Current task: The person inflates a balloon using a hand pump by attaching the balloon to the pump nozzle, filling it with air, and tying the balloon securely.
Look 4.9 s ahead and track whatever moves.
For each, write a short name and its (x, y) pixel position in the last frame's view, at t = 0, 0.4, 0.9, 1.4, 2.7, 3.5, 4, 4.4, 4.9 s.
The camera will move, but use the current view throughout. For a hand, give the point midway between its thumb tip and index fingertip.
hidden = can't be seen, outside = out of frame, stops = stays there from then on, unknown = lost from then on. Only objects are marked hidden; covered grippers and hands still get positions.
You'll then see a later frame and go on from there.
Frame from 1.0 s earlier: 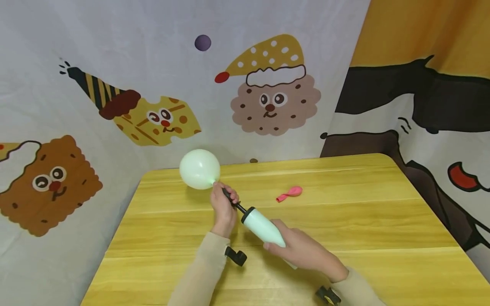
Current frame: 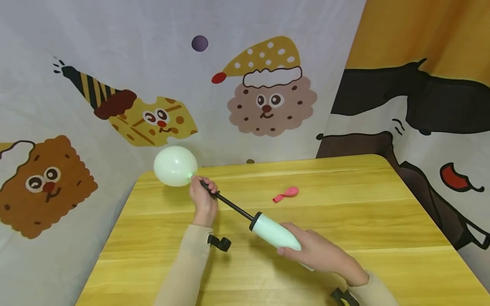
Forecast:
pale green balloon: (175, 166) (192, 168) (208, 174) (176, 166) (197, 177) (187, 172) (200, 174) (184, 164) (170, 170)
mint green hand pump with black nozzle: (271, 231) (262, 228) (256, 222) (268, 231) (254, 226) (259, 231) (254, 225) (257, 224) (262, 233)
left hand: (200, 177) (216, 183) (229, 188) (200, 178) (220, 190) (212, 186) (224, 191) (208, 181) (196, 182)
right hand: (277, 240) (268, 239) (261, 233) (274, 241) (261, 238) (264, 242) (259, 235) (264, 234) (268, 242)

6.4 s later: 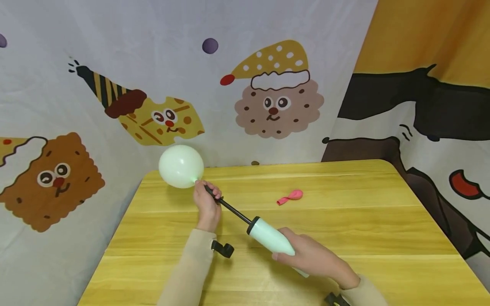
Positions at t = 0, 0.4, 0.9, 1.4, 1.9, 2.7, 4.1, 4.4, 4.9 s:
pale green balloon: (181, 166) (201, 174) (202, 172) (177, 169) (198, 170) (186, 166) (200, 176) (190, 167) (177, 167)
mint green hand pump with black nozzle: (268, 235) (258, 230) (254, 225) (266, 235) (259, 230) (263, 232) (256, 227) (259, 229) (267, 237)
left hand: (202, 182) (222, 191) (222, 188) (201, 180) (221, 187) (208, 182) (225, 193) (212, 186) (200, 183)
right hand: (274, 246) (264, 243) (260, 237) (272, 247) (265, 242) (270, 242) (261, 237) (267, 239) (273, 248)

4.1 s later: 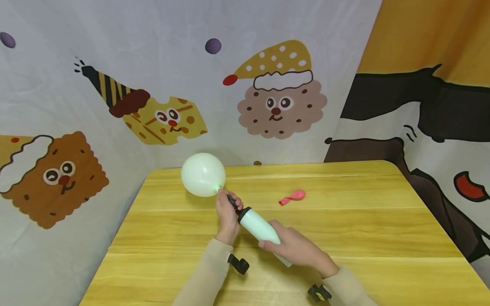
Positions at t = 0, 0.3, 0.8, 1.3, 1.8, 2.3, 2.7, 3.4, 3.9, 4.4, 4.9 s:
pale green balloon: (203, 175) (193, 167) (179, 166) (194, 163) (202, 165) (203, 168) (185, 162) (194, 169) (204, 171) (204, 168) (189, 171)
mint green hand pump with black nozzle: (257, 227) (261, 229) (268, 237) (259, 227) (255, 224) (259, 223) (275, 233) (265, 230) (258, 222) (256, 221) (263, 228)
left hand: (227, 192) (214, 185) (202, 182) (219, 184) (228, 187) (228, 186) (213, 179) (219, 183) (229, 189) (228, 186) (214, 184)
right hand: (263, 237) (268, 239) (274, 248) (264, 238) (260, 233) (264, 234) (282, 246) (271, 243) (263, 235) (262, 234) (268, 242)

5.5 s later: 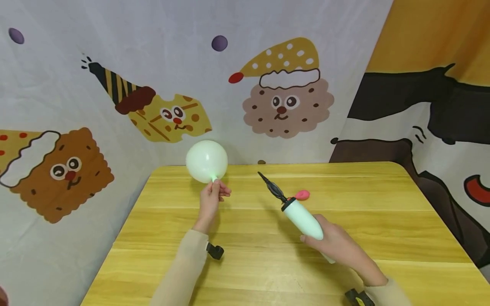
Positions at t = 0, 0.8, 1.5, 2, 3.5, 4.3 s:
pale green balloon: (207, 162) (213, 162) (227, 164) (231, 165) (264, 177) (283, 168)
mint green hand pump with black nozzle: (302, 218) (350, 211) (354, 214) stops
left hand: (222, 184) (223, 191) (229, 199) (233, 200) (268, 215) (268, 220)
right hand: (305, 230) (356, 218) (359, 220) (358, 210) (262, 208) (270, 198)

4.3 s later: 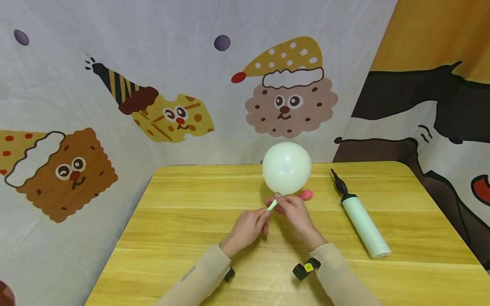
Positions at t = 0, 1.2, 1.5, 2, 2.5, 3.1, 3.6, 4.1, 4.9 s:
pale green balloon: (286, 168) (265, 178) (254, 183) (232, 203) (232, 197) (241, 197) (243, 189) (216, 186) (217, 193)
left hand: (271, 220) (275, 213) (277, 211) (263, 213) (260, 205) (274, 216) (274, 201) (248, 188) (254, 193)
right hand: (273, 198) (278, 212) (273, 216) (268, 221) (277, 213) (282, 216) (283, 212) (293, 216) (302, 201)

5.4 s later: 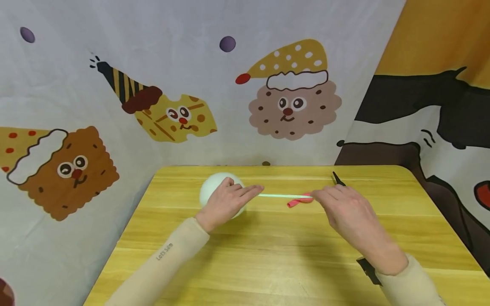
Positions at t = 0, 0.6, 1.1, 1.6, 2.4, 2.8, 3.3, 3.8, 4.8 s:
pale green balloon: (221, 194) (234, 204) (257, 253) (254, 232) (252, 223) (244, 212) (245, 212) (251, 215) (262, 245)
left hand: (255, 192) (269, 205) (284, 214) (250, 177) (265, 188) (271, 200) (270, 205) (273, 204) (266, 204)
right hand: (317, 199) (314, 178) (291, 170) (279, 199) (274, 209) (273, 206) (275, 205) (273, 205) (267, 199)

